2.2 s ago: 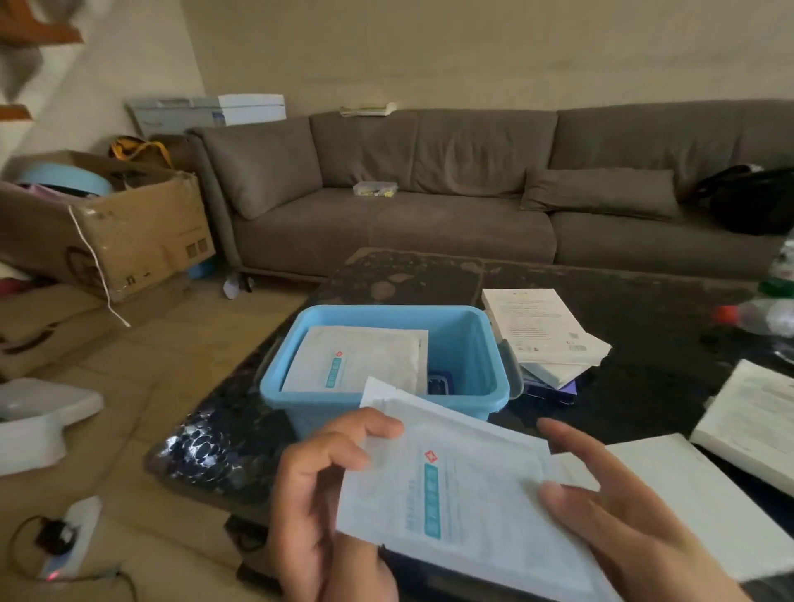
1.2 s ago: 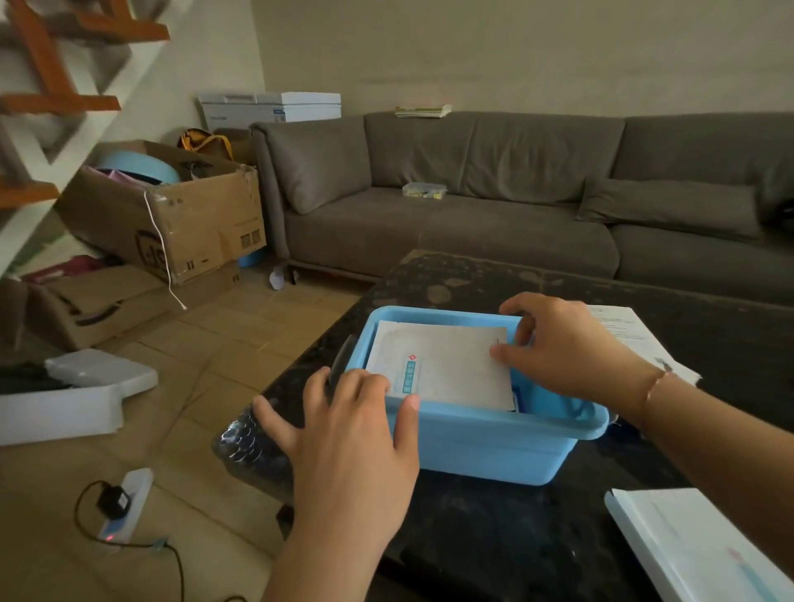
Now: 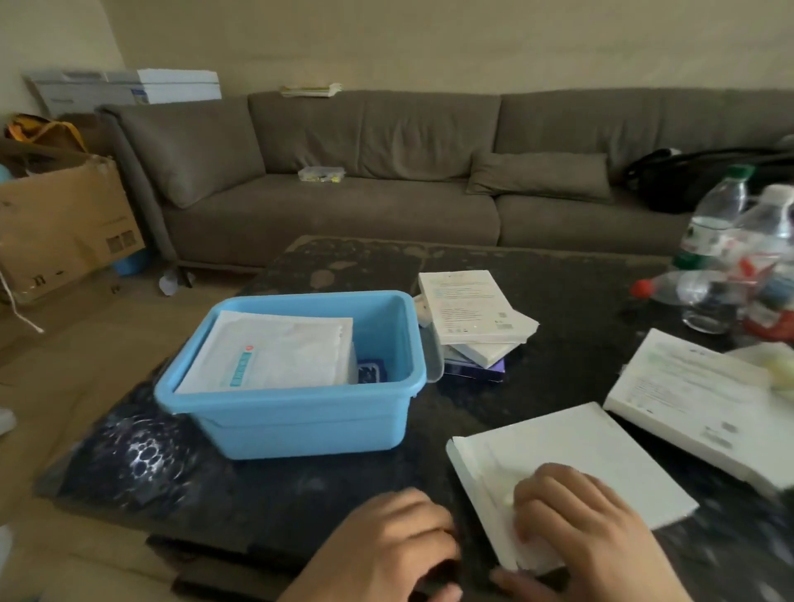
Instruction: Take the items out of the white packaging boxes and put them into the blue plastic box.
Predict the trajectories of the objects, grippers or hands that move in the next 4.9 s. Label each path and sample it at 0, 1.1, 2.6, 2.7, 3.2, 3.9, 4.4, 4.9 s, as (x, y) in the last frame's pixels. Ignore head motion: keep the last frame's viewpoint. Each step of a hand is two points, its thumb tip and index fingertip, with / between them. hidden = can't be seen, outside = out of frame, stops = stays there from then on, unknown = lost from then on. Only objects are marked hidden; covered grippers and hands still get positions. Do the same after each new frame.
white sachet with teal label: hidden hidden (354, 403) (324, 367) (290, 330) (266, 356) (271, 359) (276, 351)
flat white packaging box: (568, 474) (607, 457) (346, 481) stops
left hand: (472, 584)/(464, 564) (617, 520)/(608, 498) (163, 358)/(197, 353) (182, 360)/(205, 354) (159, 361)/(161, 350) (222, 375)/(223, 360) (230, 378)/(230, 382) (225, 372)/(221, 332)
right hand: (487, 568)/(514, 557) (711, 458)/(668, 457) (389, 408)/(384, 346) (370, 348)/(368, 297) (315, 305)/(322, 279) (211, 356)/(200, 306) (215, 361)/(205, 328) (331, 270)/(350, 269)

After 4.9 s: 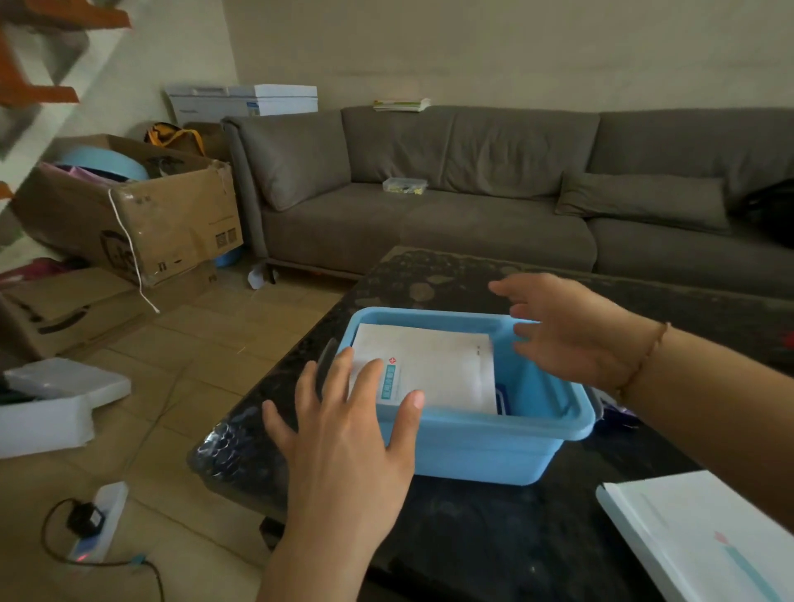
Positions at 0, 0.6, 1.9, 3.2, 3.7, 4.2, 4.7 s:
flat white packaging box: (707, 544) (707, 544) (707, 544) outside outside outside outside
left hand: (417, 392)/(382, 345) (426, 383)/(380, 344) (422, 385)/(376, 349) (793, 474)/(781, 449) (786, 513)/outside outside outside
right hand: (485, 293)/(490, 292) (463, 346)/(458, 360) (453, 325)/(469, 332) outside outside outside outside

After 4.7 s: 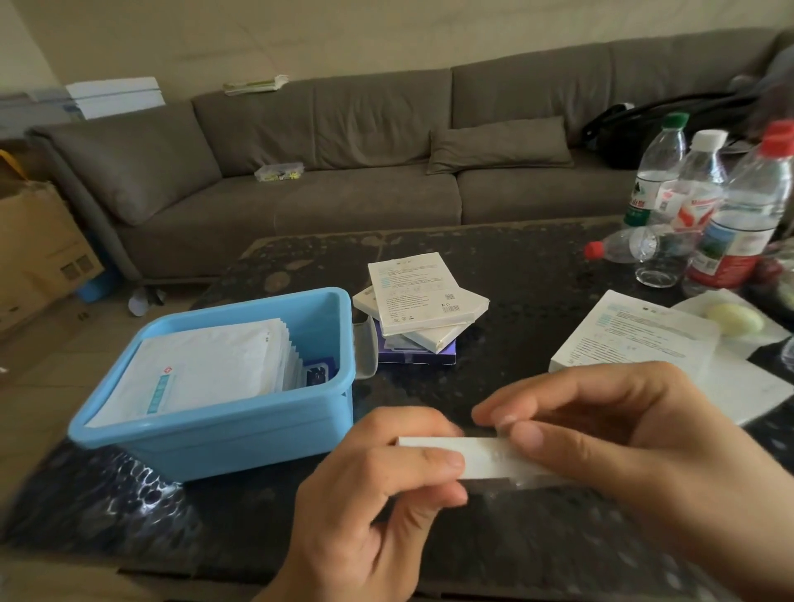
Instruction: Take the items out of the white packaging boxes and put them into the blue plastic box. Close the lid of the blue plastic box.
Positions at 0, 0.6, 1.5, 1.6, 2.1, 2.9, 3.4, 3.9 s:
flat white packaging box: (486, 464) (444, 491) (505, 442) (489, 408) stops
white plastic lid with gray handle: hidden hidden hidden hidden (250, 299) (226, 258) (203, 285) (218, 353)
left hand: (464, 455)/(460, 450) (405, 415)/(405, 407) (144, 355)/(146, 343) (107, 346)/(111, 341) (117, 277)/(144, 303) (114, 245)/(137, 267) (29, 286)/(104, 289) (117, 384)/(118, 353)
right hand: (527, 459)/(493, 440) (454, 487)/(450, 476) (517, 442)/(553, 412) (513, 433)/(534, 414) (301, 239)/(321, 270) (271, 204)/(318, 203) (337, 249)/(331, 260) (307, 364)/(317, 345)

